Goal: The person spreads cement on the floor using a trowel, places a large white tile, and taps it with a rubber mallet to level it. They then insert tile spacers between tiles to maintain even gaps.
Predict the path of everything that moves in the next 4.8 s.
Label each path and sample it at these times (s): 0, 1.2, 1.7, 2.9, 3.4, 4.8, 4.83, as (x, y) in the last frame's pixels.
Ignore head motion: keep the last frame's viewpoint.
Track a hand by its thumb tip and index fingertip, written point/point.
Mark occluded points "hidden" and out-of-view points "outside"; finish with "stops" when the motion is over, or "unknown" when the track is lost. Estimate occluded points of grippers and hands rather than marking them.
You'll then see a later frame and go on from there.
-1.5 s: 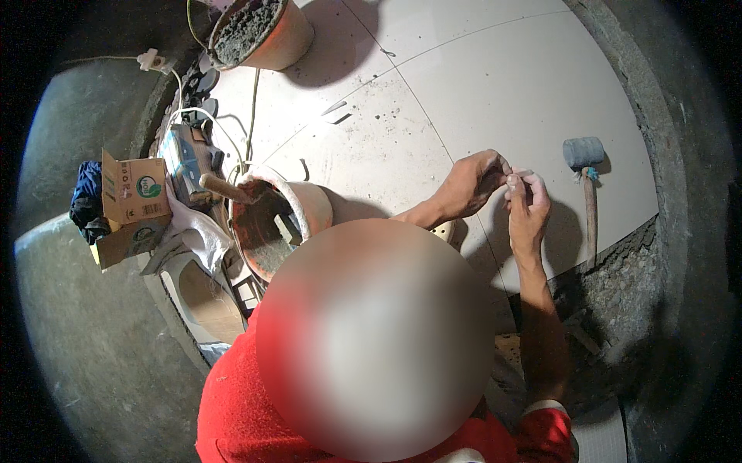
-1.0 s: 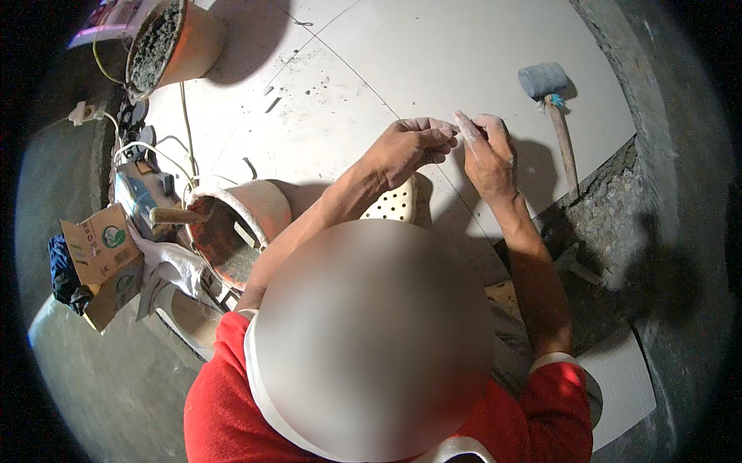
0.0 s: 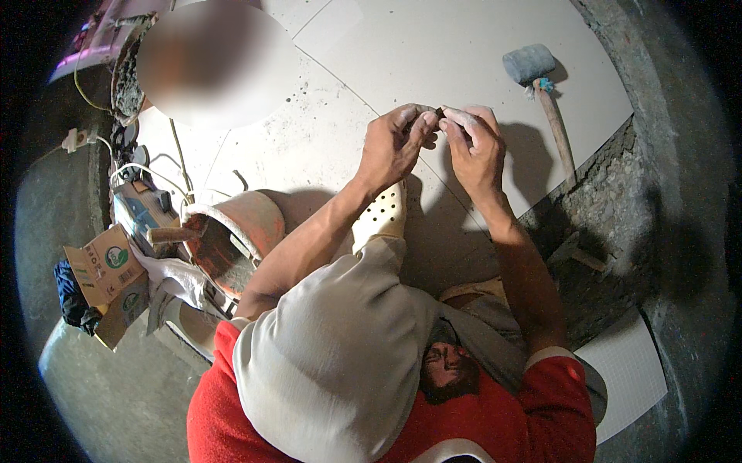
thin folded spacer strip: (439, 112) (441, 112) (429, 103) (307, 27) (307, 27) hidden hidden
left hand: (432, 117)/(434, 121) (433, 111)/(436, 110) (415, 89)/(419, 96) (358, 52)/(331, 38) (359, 52)/(334, 37) (361, 52)/(340, 42) (362, 53)/(340, 43)
right hand: (445, 122)/(446, 107) (444, 123)/(445, 115) (432, 107)/(433, 106) (319, 21)/(319, 18) (321, 22)/(317, 17) (323, 30)/(321, 28) (323, 30)/(321, 28)

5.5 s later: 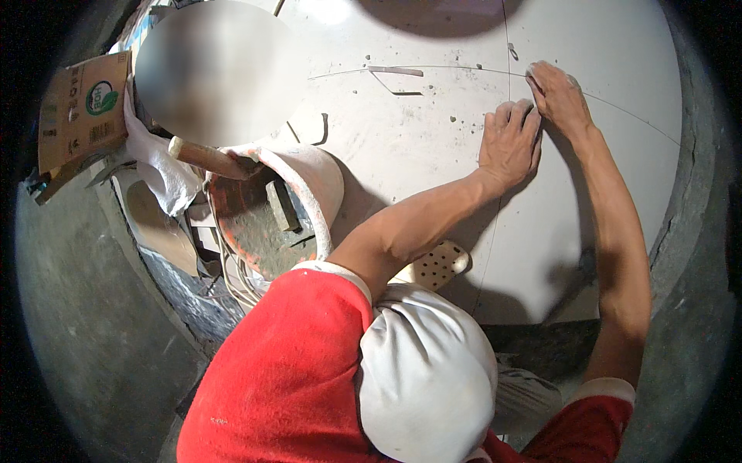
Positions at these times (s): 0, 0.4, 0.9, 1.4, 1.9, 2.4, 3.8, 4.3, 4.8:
thin bent spacer strip: (393, 91) (393, 91) (575, 159) (583, 241) (589, 257) (583, 270) (607, 200) (680, 152) (676, 147)
left hand: (536, 137)/(537, 113) (535, 140)/(533, 111) (541, 147)/(547, 130) (573, 227)/(586, 208) (581, 245)/(572, 237) (573, 254)/(571, 245) (586, 188)/(589, 187) (622, 152)/(632, 124) (627, 154)/(633, 127)
right hand: (534, 80)/(530, 69) (421, 93)/(419, 82) (567, 170)/(567, 161) (576, 234)/(576, 222) (579, 241)/(583, 228) (588, 250)/(592, 235) (595, 201)/(598, 197) (671, 153)/(674, 154) (673, 151)/(677, 144)

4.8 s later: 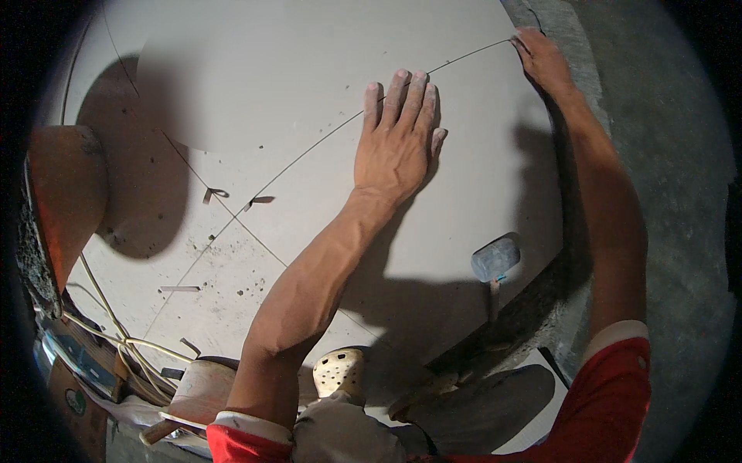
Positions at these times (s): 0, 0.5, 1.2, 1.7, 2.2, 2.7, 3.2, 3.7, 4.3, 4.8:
thin flat spacer strip: (180, 288) (180, 288) (180, 288) (180, 288) (180, 288) (180, 288) (190, 278) (200, 267) (437, 366) (435, 368)
left hand: (444, 130)/(431, 86) (441, 130)/(431, 87) (441, 131)/(432, 87) (440, 130)/(431, 88) (438, 126)/(431, 86) (431, 121)/(428, 92) (178, 235)/(160, 256) (205, 256)/(205, 253) (415, 333)/(410, 331) (419, 347)/(422, 335)
right hand: (515, 44)/(515, 31) (521, 42)/(515, 28) (521, 44)/(509, 35) (517, 44)/(516, 37) (512, 46)/(509, 30) (498, 197)/(502, 181) (442, 301)/(443, 291) (413, 313)/(411, 302) (432, 334)/(436, 327) (426, 330)/(425, 330)

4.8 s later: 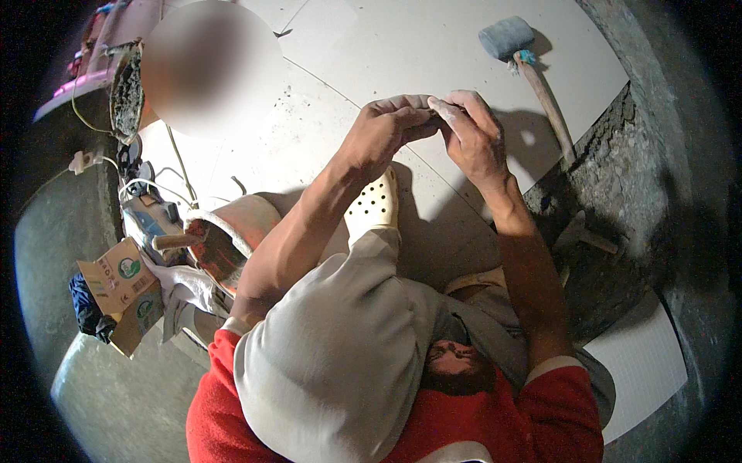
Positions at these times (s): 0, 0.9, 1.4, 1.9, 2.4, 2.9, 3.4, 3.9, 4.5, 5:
thin flat spacer strip: (432, 110) (444, 102) (446, 106) (466, 116) (475, 125) (476, 143) (478, 212) (479, 213) (481, 214) (484, 170)
left hand: (426, 110)/(436, 109) (435, 105)/(435, 97) (436, 92)/(441, 97) (449, 105)/(458, 107) (458, 113)/(464, 120) (453, 128)/(461, 133) (421, 123)/(433, 103) (421, 121)/(434, 102) (418, 119)/(431, 103) (482, 169)/(485, 167)
right hand: (450, 117)/(434, 97) (451, 107)/(450, 101) (456, 99)/(454, 96) (476, 109)/(475, 114) (488, 124)/(481, 123) (484, 142)/(488, 142) (479, 213)/(487, 209) (476, 213)/(483, 214) (479, 213)/(488, 210) (484, 168)/(483, 169)

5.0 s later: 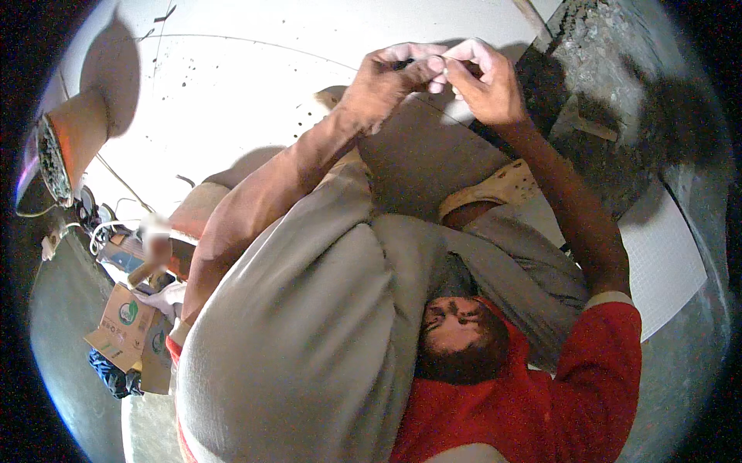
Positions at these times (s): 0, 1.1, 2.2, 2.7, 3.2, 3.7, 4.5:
rubber mallet with wooden handle: (530, 16) (560, 29) (567, 32) (560, 39) stops
thin flat spacer strip: (443, 63) hidden hidden (472, 38) (457, 73) (455, 119) (453, 121)
left hand: (441, 64)/(444, 62) outside outside (455, 30)/(451, 35) (449, 71)/(448, 75) (388, 20)/(382, 19) (391, 31)/(391, 40)
right hand: (442, 63)/(442, 64) (557, 33)/(557, 18) (568, 37)/(576, 28) (484, 49)/(472, 42) (464, 74)/(459, 73) (455, 123)/(463, 118) (451, 123)/(460, 119)

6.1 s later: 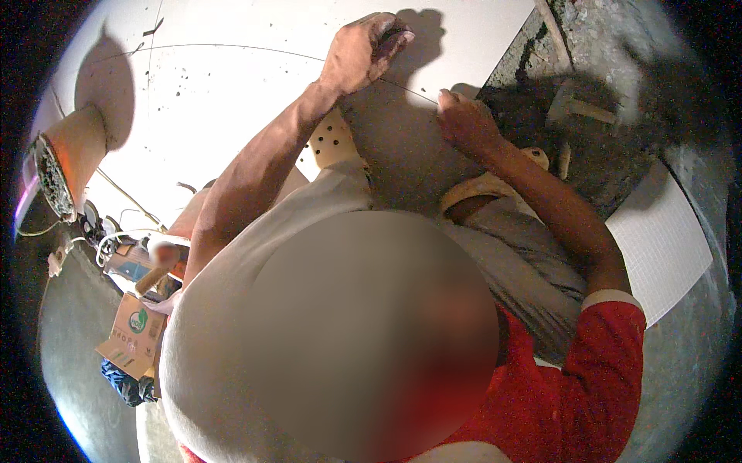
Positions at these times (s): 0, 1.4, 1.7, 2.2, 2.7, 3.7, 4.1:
rubber mallet with wooden handle: (550, 25) (550, 25) (550, 25) (548, 11) (499, 62) (497, 25) outside
thin flat spacer strip: (439, 104) (459, 107) (449, 104) (432, 98) (432, 98) hidden hidden
left hand: (408, 39)/(397, 33) (236, 3)/(194, 13) (211, 20)/(172, 36) (416, 80)/(413, 14) (408, 84)/(403, 11) unknown
right hand: (446, 115)/(449, 105) (460, 115)/(465, 109) (497, 75)/(508, 61) (540, 12)/(550, 3) (558, 108)/(555, 90) (535, 53)/(530, 48) outside

